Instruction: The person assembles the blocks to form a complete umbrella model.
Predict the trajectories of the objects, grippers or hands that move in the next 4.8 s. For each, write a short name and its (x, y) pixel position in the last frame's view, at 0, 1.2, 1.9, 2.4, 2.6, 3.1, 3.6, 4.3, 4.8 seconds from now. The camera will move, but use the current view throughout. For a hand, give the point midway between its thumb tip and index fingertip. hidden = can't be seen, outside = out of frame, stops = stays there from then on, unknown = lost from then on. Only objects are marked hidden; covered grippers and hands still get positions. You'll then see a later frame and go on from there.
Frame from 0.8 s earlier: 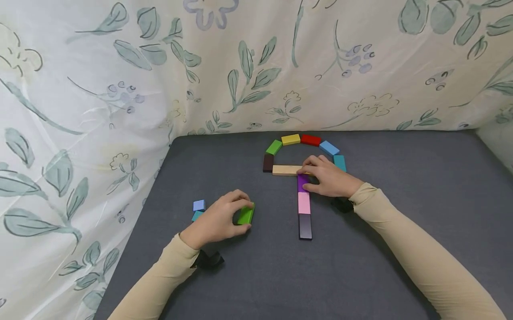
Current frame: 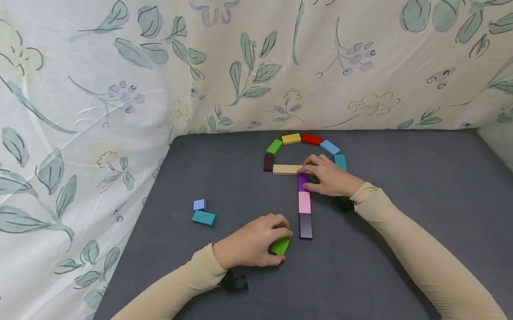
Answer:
light green rectangular block: (281, 244) (285, 248) (296, 252) stops
left hand: (290, 250) (286, 257) (297, 262) (300, 263) (301, 263) (298, 258) (258, 224) (212, 219) (207, 218)

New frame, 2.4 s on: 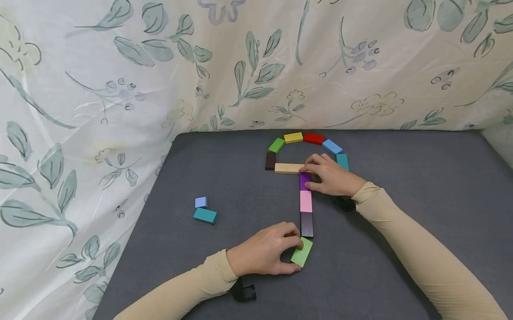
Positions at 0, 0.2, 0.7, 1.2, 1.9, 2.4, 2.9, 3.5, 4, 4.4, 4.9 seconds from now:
teal rectangular block: (205, 215) (205, 215) (205, 215) (205, 215) (205, 215) (205, 217) (222, 218) (261, 237) (266, 243) (273, 249) (275, 253)
left hand: (302, 262) (303, 262) (300, 257) (260, 223) (215, 218) (209, 216) (226, 222) (265, 243) (271, 251) (275, 256) (277, 260)

